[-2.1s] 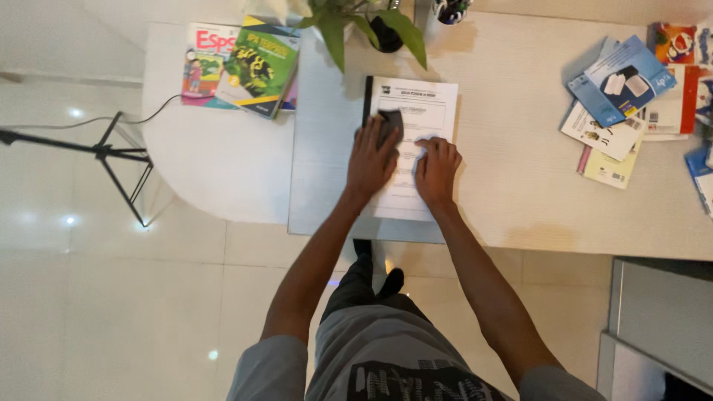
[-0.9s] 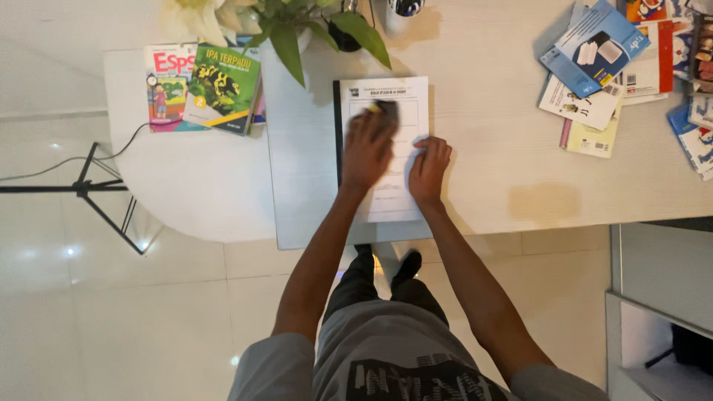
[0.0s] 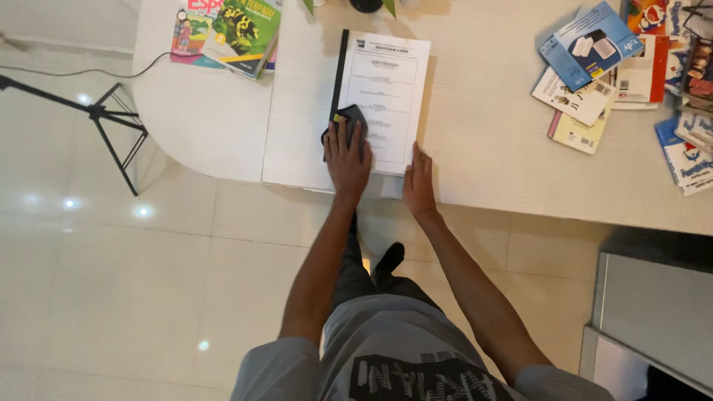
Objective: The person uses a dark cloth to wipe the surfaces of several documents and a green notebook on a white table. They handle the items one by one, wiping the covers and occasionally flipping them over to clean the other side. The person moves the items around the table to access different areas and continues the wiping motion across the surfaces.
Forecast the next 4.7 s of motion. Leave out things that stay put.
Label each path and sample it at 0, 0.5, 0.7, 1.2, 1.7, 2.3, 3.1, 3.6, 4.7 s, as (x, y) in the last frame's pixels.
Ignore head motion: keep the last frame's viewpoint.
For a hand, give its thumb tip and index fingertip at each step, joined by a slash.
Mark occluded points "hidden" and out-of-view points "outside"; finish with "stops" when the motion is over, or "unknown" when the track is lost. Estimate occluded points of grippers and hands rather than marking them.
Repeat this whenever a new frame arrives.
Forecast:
dark gray cloth: (346, 127) (409, 141) (436, 140) (514, 147) (514, 144) (524, 141) (471, 139) stops
left hand: (366, 141)/(359, 121) (427, 167)/(427, 150) (449, 156)/(448, 146) (527, 137)/(532, 126) (514, 112)/(522, 103) (532, 98)/(541, 91) outside outside outside
right hand: (410, 166)/(416, 142) (436, 167)/(432, 155) (457, 164)/(450, 151) (547, 153)/(543, 142) (556, 145)/(558, 141) (579, 129)/(592, 118) outside outside outside

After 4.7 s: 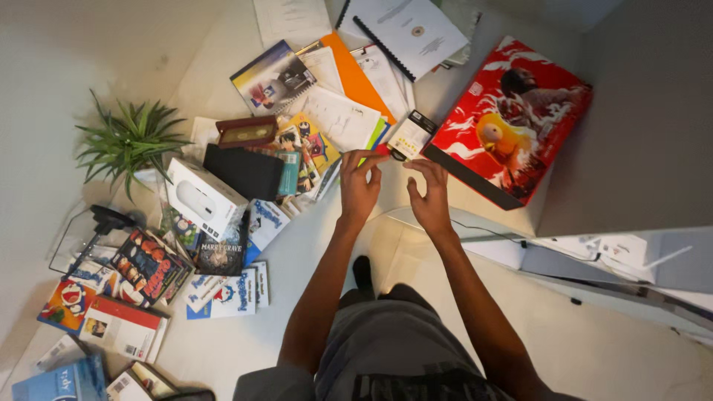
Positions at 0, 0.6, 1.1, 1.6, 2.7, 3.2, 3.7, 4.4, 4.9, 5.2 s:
thick white document without black spine: (292, 18) (292, 18) (292, 18) (292, 18) (290, 11) (290, 10) (308, 14) (327, 66) (328, 157) (332, 190)
left hand: (375, 169)/(386, 156) (342, 103)/(350, 91) (304, 51)/(304, 42) (285, 41)/(275, 20) (281, 24)/(267, 33) (272, 19)/(265, 31) (294, 50)/(276, 44) (267, 59)/(244, 36) (269, 167)/(249, 146) (280, 215)/(257, 198)
right hand: (410, 181)/(407, 165) (375, 104)/(374, 73) (339, 46)/(336, 14) (325, 51)/(329, 21) (333, 38)/(337, 34) (357, 1)/(327, 16) (334, 10)/(331, 1) (356, 64)/(367, 2) (354, 152)/(350, 100) (362, 178)/(348, 133)

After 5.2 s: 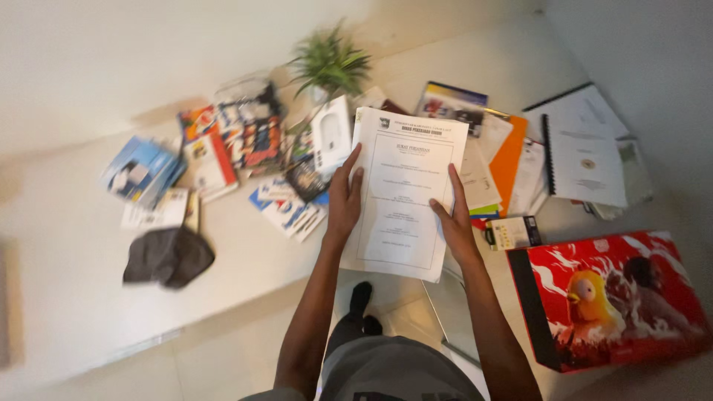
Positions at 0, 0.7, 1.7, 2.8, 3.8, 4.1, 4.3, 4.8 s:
dark gray cloth: (168, 257) (168, 257) (168, 257) (168, 257) (168, 257) (168, 257) (168, 257) (152, 235)
thick white document without black spine: (403, 194) (317, 287) (127, 367) (88, 263) (93, 251) stops
left hand: (360, 172)/(357, 151) (259, 288)/(244, 266) (56, 396)/(34, 378) (39, 274)/(8, 258) (102, 272)/(95, 249) (116, 272)/(115, 250) (132, 265)/(132, 244) (188, 258)/(181, 234)
right hand: (431, 202)/(450, 166) (348, 270)/(347, 231) (164, 333)/(148, 296) (135, 254)/(143, 236) (129, 264)/(120, 245) (119, 273)/(112, 253) (136, 269)/(132, 247) (191, 251)/(192, 239)

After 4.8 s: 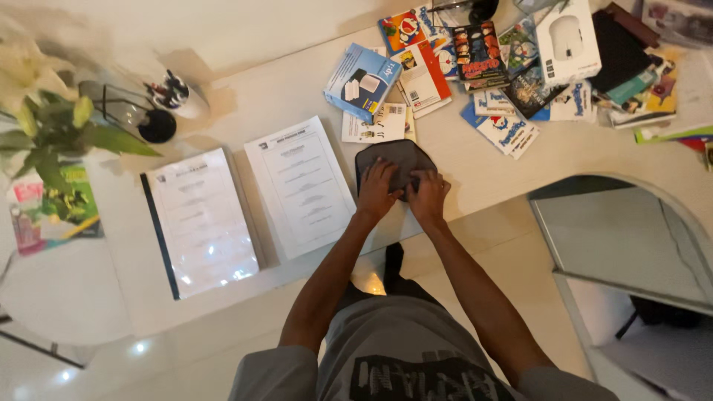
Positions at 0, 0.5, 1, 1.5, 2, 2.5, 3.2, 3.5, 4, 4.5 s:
dark gray cloth: (394, 166) (398, 158) (340, 181) (324, 175) (277, 153) (305, 166) (315, 146) (319, 156) (323, 167) (315, 187)
left hand: (401, 194)/(395, 167) (387, 163)/(386, 149) (322, 174)/(319, 166) (300, 159)/(298, 153) (294, 157)/(287, 136) (319, 162)/(311, 141) (334, 134)/(317, 118) (340, 156)/(332, 135) (344, 172)/(337, 149) (335, 187)/(324, 165)
right hand: (410, 187)/(413, 173) (416, 145)/(415, 129) (346, 166)/(340, 162) (325, 167)/(321, 160) (328, 167)/(317, 152) (343, 153)/(334, 141) (356, 148)/(350, 138) (355, 146)/(351, 135) (354, 163)/(349, 139) (344, 186)/(340, 170)

